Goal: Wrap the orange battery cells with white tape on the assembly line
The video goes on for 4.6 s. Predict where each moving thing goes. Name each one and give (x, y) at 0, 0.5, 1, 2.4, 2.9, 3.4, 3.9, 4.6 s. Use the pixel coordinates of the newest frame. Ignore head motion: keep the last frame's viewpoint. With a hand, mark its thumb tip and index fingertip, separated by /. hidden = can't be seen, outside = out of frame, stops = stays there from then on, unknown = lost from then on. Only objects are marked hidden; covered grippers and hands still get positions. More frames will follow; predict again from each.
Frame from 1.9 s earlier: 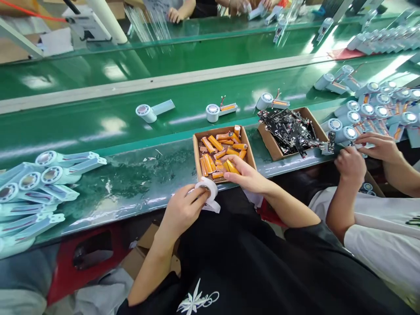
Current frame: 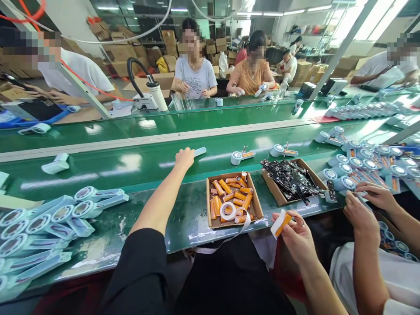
white tape roll: (228, 211) (228, 211) (228, 211) (234, 206) (209, 213) (203, 217) (225, 230) (227, 237)
orange battery cell: (282, 225) (233, 156) (222, 161) (237, 162) stops
orange battery cell: hidden hidden hidden hidden (247, 191) (247, 188) (240, 216) (236, 228)
light blue fan housing: (196, 153) (216, 164) (219, 166) (230, 165) stops
left hand: (196, 155)/(198, 153) (213, 167)/(214, 166) (220, 159)/(220, 159) (231, 213)/(236, 207) (206, 222)/(212, 217) (201, 230)/(208, 222) (220, 242)/(229, 239) (219, 244)/(225, 248)
right hand: (286, 224)/(288, 213) (235, 159)/(233, 152) (227, 161)/(221, 160) (252, 216)/(253, 200) (258, 301)/(256, 300) (252, 188)/(249, 184) (249, 225)/(242, 225) (238, 240)/(230, 229)

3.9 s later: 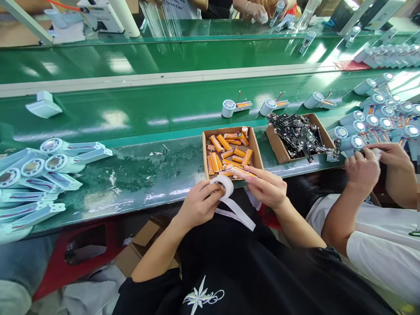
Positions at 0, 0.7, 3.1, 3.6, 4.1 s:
white tape roll: (222, 186) (224, 191) (233, 174) stops
orange battery cell: (240, 172) (236, 184) hidden hidden (204, 98)
light blue fan housing: (75, 161) (75, 161) (61, 163) (166, 118) (191, 117)
left hand: (217, 196)/(226, 193) (216, 197)/(222, 201) (80, 159)/(77, 155) (152, 127)/(159, 127) (185, 114)/(187, 114)
right hand: (248, 181)/(241, 181) (236, 194)/(227, 185) unknown

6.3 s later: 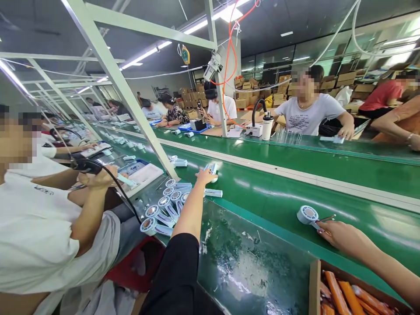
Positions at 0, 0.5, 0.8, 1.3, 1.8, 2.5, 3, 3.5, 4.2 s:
white tape roll: outside outside outside outside outside outside outside outside (256, 287)
orange battery cell: (323, 227) hidden hidden hidden outside stops
light blue fan housing: (312, 219) (321, 222) (326, 223) (365, 249) outside stops
light blue fan housing: hidden (243, 226) (222, 235) (218, 239) stops
light blue fan housing: hidden (242, 211) (220, 218) stops
right hand: (321, 229)/(314, 230) (327, 234)/(323, 230) (333, 234)/(327, 230) (369, 261)/(364, 247) unknown

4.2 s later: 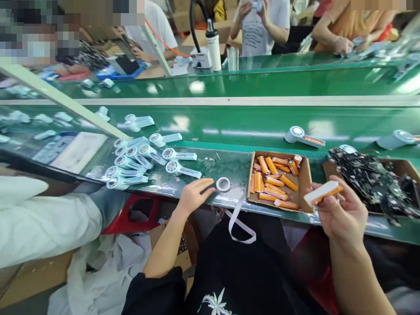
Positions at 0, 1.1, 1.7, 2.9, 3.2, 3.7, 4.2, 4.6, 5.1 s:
white tape roll: (223, 184) (223, 184) (223, 184) (223, 184) (223, 184) (228, 188) (226, 192) (219, 190) (239, 194)
orange battery cell: (324, 193) (314, 134) (258, 129) (291, 134) stops
light blue fan housing: (180, 169) (251, 132) (254, 132) (281, 134) stops
left hand: (210, 186)/(212, 180) (246, 133)/(247, 133) (253, 127)/(251, 128) (216, 190)/(219, 175) (221, 193)/(224, 188) (229, 198)/(230, 196) (229, 202)/(231, 196) (217, 199)/(226, 194) (233, 202)/(246, 200)
right hand: (328, 191)/(337, 175) (306, 148)/(309, 139) (256, 137)/(253, 133) (308, 207)/(298, 203) (275, 201)/(267, 199) (260, 203)/(253, 189) (239, 223)/(236, 222) (266, 213)/(260, 208) (304, 163)/(290, 154)

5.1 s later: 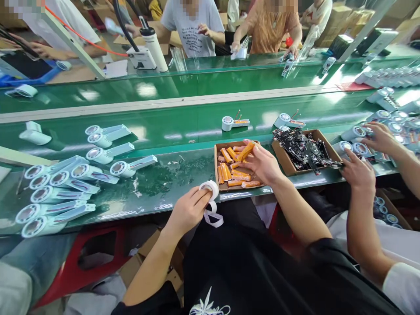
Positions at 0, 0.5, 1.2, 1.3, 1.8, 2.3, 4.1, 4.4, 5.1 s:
white tape roll: (209, 190) (220, 198) (224, 191) (225, 197) (175, 193) (175, 193) hidden (191, 189) (201, 188)
orange battery cell: (245, 152) (240, 186) (243, 176) (272, 143) (285, 161) (264, 132) (235, 123) stops
light blue fan housing: (131, 166) (131, 166) (131, 166) (131, 166) (135, 164) (203, 126) (226, 120) stops
left hand: (203, 199)/(214, 193) (214, 205)/(225, 201) (228, 203)/(234, 194) (220, 204)/(224, 199) (143, 172)/(142, 167) (198, 130)/(202, 133) unknown
right hand: (251, 146)/(242, 142) (238, 194)/(228, 184) (241, 172)/(242, 164) (272, 151)/(273, 144) (280, 168)/(291, 158) (259, 137)/(260, 127) (228, 197)/(220, 179) (207, 227)/(211, 230) unknown

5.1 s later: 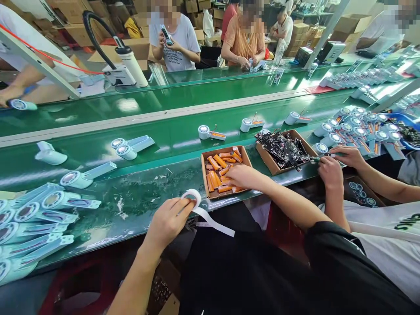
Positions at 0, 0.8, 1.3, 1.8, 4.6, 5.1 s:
white tape roll: (191, 199) (218, 206) (220, 196) (222, 185) hidden hidden
orange battery cell: hidden (230, 196) (227, 183) (236, 171) hidden (222, 129)
left hand: (187, 208)/(195, 204) (214, 214)/(220, 210) unknown

